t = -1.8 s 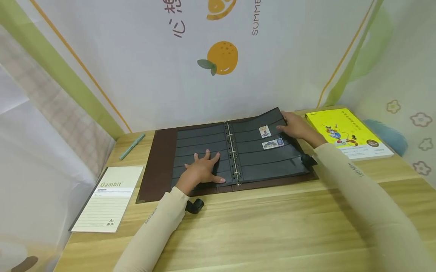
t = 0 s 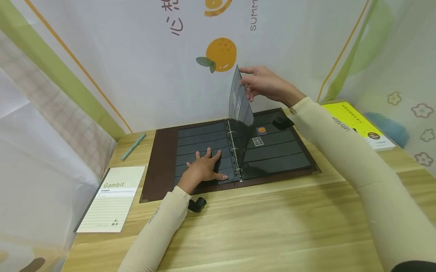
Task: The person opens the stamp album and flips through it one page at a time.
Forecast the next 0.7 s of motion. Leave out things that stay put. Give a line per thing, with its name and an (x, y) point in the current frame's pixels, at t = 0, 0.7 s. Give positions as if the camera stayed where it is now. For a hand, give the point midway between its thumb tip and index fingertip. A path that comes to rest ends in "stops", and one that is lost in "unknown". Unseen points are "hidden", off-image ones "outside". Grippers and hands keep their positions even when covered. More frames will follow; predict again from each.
black album page with two pale stamps: (240, 117) (231, 121)
left hand: (224, 165) (217, 144)
right hand: (239, 74) (226, 80)

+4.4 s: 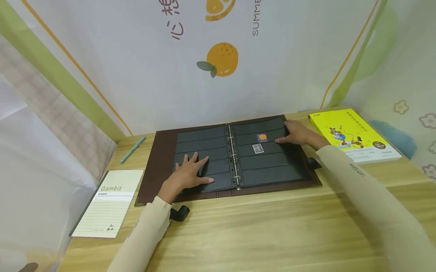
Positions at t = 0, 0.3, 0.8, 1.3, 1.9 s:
black album page with orange and gray stamps: (270, 152) (271, 151) (269, 149) (265, 140) (233, 128)
right hand: (278, 133) (279, 128) (280, 117) (271, 99) (224, 85)

